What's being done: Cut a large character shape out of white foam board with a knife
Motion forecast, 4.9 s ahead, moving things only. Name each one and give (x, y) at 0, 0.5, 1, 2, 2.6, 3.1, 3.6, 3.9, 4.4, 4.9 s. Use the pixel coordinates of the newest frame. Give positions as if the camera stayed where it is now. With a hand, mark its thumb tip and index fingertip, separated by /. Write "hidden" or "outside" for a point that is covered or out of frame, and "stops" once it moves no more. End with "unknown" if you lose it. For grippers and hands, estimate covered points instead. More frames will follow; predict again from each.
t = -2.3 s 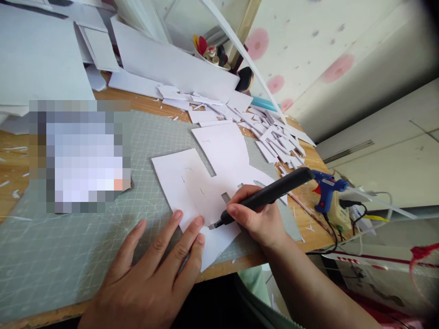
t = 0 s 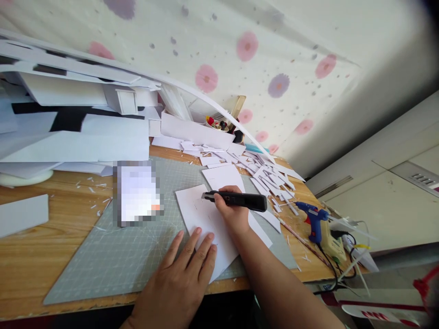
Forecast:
white foam board character cutout: (218, 194) (218, 194) (218, 194) (218, 194) (218, 194) (216, 207) (217, 212) (214, 214) (225, 202) (225, 202)
black utility knife: (236, 199) (233, 205) (244, 226) (266, 261) (290, 274) (276, 288) (301, 256) (295, 252) (299, 262) (276, 256)
left hand: (214, 274)/(215, 248) (209, 267)/(215, 248) (206, 265)/(215, 247) (203, 266)/(216, 246) (201, 257)/(206, 217) (188, 215)/(189, 194) (177, 252)/(183, 234) (181, 270)/(186, 253) (214, 263)/(221, 255) (208, 273)/(226, 254)
right hand: (216, 195)/(220, 193) (211, 200)/(215, 200) (221, 219)/(224, 219) (238, 249)/(241, 251) (267, 246)/(267, 229) (260, 256)/(257, 236) (283, 232)/(278, 216) (278, 223)/(273, 206) (266, 231)/(265, 222) (238, 234)/(240, 231)

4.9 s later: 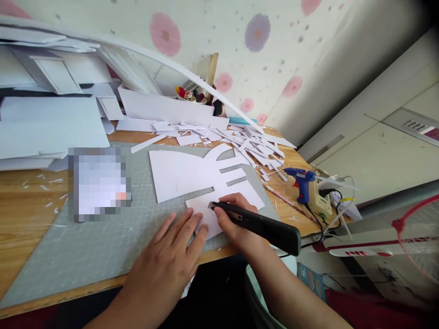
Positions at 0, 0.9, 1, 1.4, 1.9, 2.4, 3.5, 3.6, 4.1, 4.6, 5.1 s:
black utility knife: (255, 223) (252, 225) (252, 225) (252, 229) (249, 238) (252, 242) (250, 226) (249, 226) (254, 246) (250, 243) (270, 208)
left hand: (189, 250)/(207, 229) (198, 246)/(207, 229) (198, 246)/(207, 229) (198, 246)/(208, 229) (198, 244)/(206, 231) (193, 245)/(207, 229) (194, 245)/(207, 229) (194, 245)/(207, 229) (194, 255)/(209, 230) (189, 251)/(207, 229) (186, 252)/(210, 227)
right hand: (216, 209)/(220, 205) (215, 208)/(218, 206) (215, 208)/(217, 206) (214, 209)/(217, 207) (213, 215)/(215, 212) (215, 221)/(217, 219) (214, 210)/(217, 209) (213, 211)/(216, 211) (215, 225)/(220, 226) (217, 226)/(219, 226) (237, 205)/(240, 197)

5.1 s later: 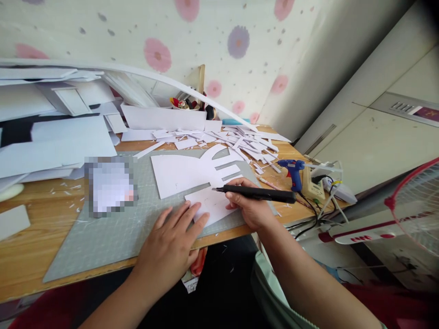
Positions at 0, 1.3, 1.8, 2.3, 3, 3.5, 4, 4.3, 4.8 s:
black utility knife: (256, 193) (240, 182) (253, 176) (259, 173) (242, 176) (245, 176) (260, 171) (267, 168) (294, 184)
right hand: (226, 193)/(230, 188) (214, 195)/(221, 198) (230, 187)/(236, 189) (233, 183)/(237, 185) (217, 192)/(223, 194) (221, 192)/(226, 194) (238, 184)/(243, 186) (246, 180)/(250, 181) (265, 176)/(261, 176)

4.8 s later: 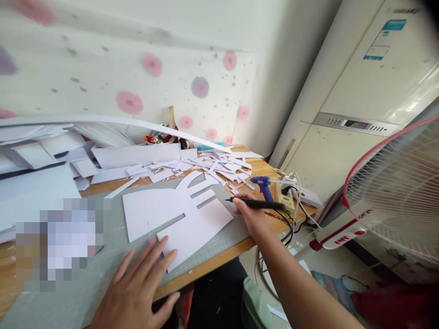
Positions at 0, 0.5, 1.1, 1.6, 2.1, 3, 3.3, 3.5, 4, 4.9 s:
white foam board character cutout: (182, 208) (164, 208) (121, 201) (126, 208) (130, 208) (144, 205) (144, 204) (145, 202) (139, 202) (156, 189)
black utility knife: (257, 204) (231, 241) (205, 232) (201, 210) stops
narrow white foam offcut strip: hidden hidden (149, 236) (149, 246) (154, 246) (164, 250) (161, 249) (165, 247) (148, 260) outside
left hand: (165, 281)/(174, 250) (132, 243)/(131, 241) (96, 264)/(102, 241) (105, 273)/(105, 245) (111, 271)/(111, 242) (130, 263)/(129, 238) (131, 259)/(131, 238) (133, 265)/(134, 241) (111, 286)/(120, 248) (125, 299)/(133, 259)
right hand: (234, 199)/(233, 198) (215, 220)/(215, 206) (197, 206)/(197, 186) (179, 229)/(187, 209) (181, 228)/(191, 209) (190, 224)/(198, 209) (188, 225)/(197, 207) (186, 224)/(198, 201) (186, 225)/(194, 200) (193, 220)/(203, 202)

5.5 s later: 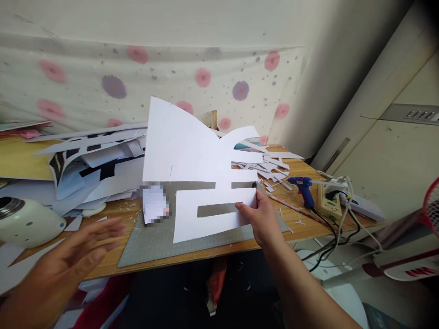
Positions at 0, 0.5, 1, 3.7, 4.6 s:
white foam board character cutout: (207, 174) (191, 183) (197, 182) (185, 186) (187, 187)
right hand: (236, 202)/(242, 191) (219, 230)/(212, 216) (210, 233)/(206, 219) (233, 206)/(230, 215) (254, 201)/(256, 190)

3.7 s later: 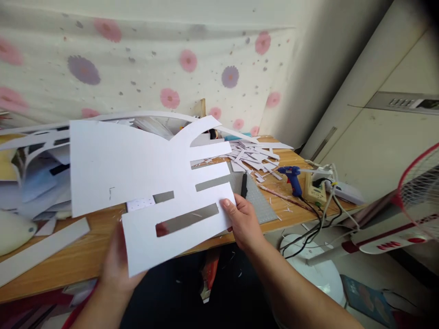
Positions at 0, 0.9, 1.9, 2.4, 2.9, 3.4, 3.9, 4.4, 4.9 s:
black utility knife: (244, 186) (244, 183) (210, 249) (199, 248) (197, 250) (205, 247) (205, 249) (203, 251) (208, 246)
left hand: (122, 216)/(157, 215) (173, 209)/(175, 208) (173, 214)/(172, 208) (174, 215)/(173, 213) (173, 216)/(172, 215) (173, 216)/(173, 214) (173, 216)/(173, 217) (173, 221)/(172, 225) (174, 221)/(169, 230)
right hand: (220, 198)/(218, 207) (243, 192)/(246, 181) (207, 248)/(199, 227) (194, 248)/(186, 227) (195, 252)/(189, 225) (203, 240)/(194, 225) (206, 235)/(199, 224) (202, 240)/(194, 229) (208, 240)/(202, 221)

